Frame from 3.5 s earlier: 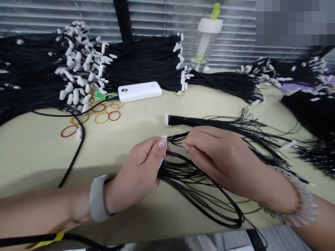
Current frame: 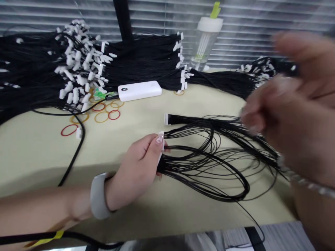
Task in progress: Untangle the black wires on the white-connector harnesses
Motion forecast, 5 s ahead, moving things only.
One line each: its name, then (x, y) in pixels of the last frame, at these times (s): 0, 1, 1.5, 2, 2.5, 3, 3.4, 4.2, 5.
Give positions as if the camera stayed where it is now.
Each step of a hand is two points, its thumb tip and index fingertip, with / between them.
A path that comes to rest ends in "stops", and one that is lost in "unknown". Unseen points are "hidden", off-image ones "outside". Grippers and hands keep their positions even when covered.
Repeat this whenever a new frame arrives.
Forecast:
looped black wire harness with white connectors: (196, 163) (192, 167) (192, 176) (192, 177) (192, 156) (190, 162) (193, 175) (194, 162) (192, 174)
left hand: (163, 137)/(166, 153) (160, 135)/(164, 152) (166, 143)/(164, 160) (168, 143)/(165, 162) (157, 132)/(162, 144) (158, 132)/(162, 146) (162, 136)/(163, 152) (164, 137)/(166, 153) (165, 139)/(164, 157)
right hand: (266, 88)/(274, 44) (196, 146)/(194, 146) (190, 154)/(186, 152) (190, 158)/(187, 157) (198, 137)/(218, 137) (202, 167)/(219, 176) (178, 162)/(186, 170) (247, 106)/(269, 54) (189, 148)/(188, 153)

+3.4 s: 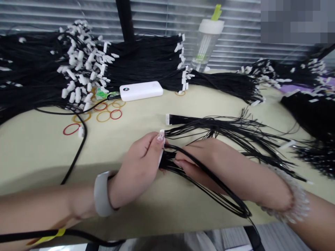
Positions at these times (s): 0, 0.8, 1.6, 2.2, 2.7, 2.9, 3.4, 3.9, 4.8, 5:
looped black wire harness with white connectors: (195, 174) (196, 161) (194, 173) (194, 175) (196, 162) (192, 155) (194, 158) (196, 173) (195, 177) (197, 167)
left hand: (164, 136)/(165, 152) (166, 137)/(168, 152) (167, 139)/(166, 156) (169, 140)/(167, 158) (163, 136)/(165, 150) (157, 132)/(162, 142) (159, 130)/(163, 143) (165, 137)/(167, 152) (165, 140)/(164, 156) (166, 139)/(165, 156)
right hand: (180, 161)/(187, 169) (248, 107)/(269, 57) (191, 147)/(190, 152) (190, 148)/(186, 151) (194, 131)/(198, 129) (196, 127)/(206, 120) (210, 165)/(209, 176) (182, 160)/(186, 169) (176, 163)/(179, 172) (180, 166)/(180, 171)

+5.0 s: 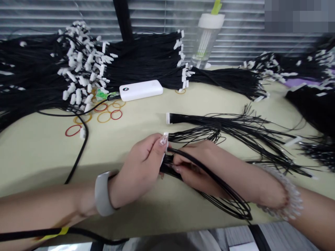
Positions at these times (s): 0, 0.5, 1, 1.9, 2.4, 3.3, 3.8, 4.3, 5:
looped black wire harness with white connectors: (198, 166) (196, 159) (197, 160) (193, 177) (192, 178) (196, 184) (193, 153) (196, 174) (199, 179)
left hand: (166, 138)/(165, 155) (164, 135)/(167, 151) (165, 135)/(167, 151) (167, 139)/(168, 157) (169, 141)/(167, 159) (174, 145)/(172, 163) (157, 129)/(160, 145) (162, 133)/(165, 149) (168, 136)/(167, 154)
right hand: (181, 165)/(180, 171) (228, 123)/(229, 125) unknown

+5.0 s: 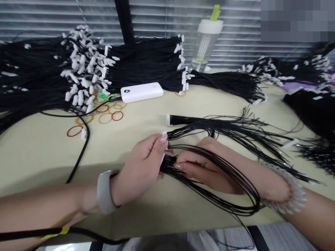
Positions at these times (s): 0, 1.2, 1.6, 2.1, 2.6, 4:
looped black wire harness with white connectors: (198, 178) (196, 176) (199, 163) (195, 171) (194, 178) (194, 159)
left hand: (168, 137)/(166, 155) (167, 137)/(167, 154) (166, 138)/(167, 154) (167, 139)/(166, 156) (168, 141)/(167, 157) (158, 131)/(162, 146)
right hand: (183, 165)/(194, 176) (189, 165)/(193, 169) (265, 84)/(253, 77) (194, 145)/(194, 149) (189, 148)/(187, 155) (196, 131)/(210, 124)

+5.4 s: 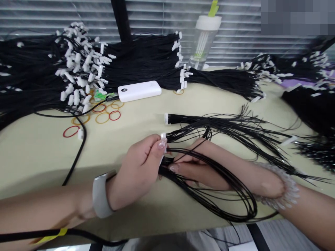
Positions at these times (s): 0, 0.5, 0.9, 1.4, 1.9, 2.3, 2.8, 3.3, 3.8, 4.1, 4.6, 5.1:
looped black wire harness with white connectors: (196, 180) (196, 181) (196, 182) (198, 182) (198, 181) (200, 181) (198, 182) (201, 177) (193, 157) (193, 155) (193, 167) (193, 171)
left hand: (164, 140)/(161, 157) (164, 141)/(160, 159) (165, 140)/(161, 158) (165, 141)/(161, 159) (166, 142)/(161, 159) (165, 144)/(161, 161) (165, 143)/(159, 161) (164, 138)/(163, 154) (159, 132)/(160, 147) (157, 132)/(160, 146) (160, 138)/(163, 151) (162, 137)/(161, 155)
right hand: (173, 167)/(166, 161) (173, 172)/(173, 182) unknown

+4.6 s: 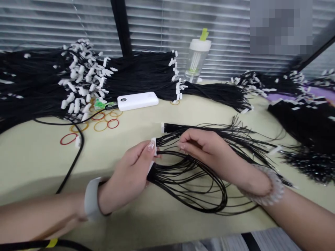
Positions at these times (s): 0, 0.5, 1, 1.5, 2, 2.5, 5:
looped black wire harness with white connectors: (186, 174) (186, 178) (185, 180) (184, 182) (188, 187) (186, 168) (187, 163)
left hand: (156, 146)/(158, 159) (158, 145)/(157, 162) (160, 147)/(156, 164) (158, 148)/(157, 165) (162, 149)/(160, 167) (154, 143)/(157, 157) (158, 142)/(160, 155)
right hand: (181, 145)/(181, 148) (180, 150)/(177, 152) (184, 154)/(180, 157) (186, 155)/(181, 154) (179, 162)/(179, 163) (192, 133)/(196, 129) unknown

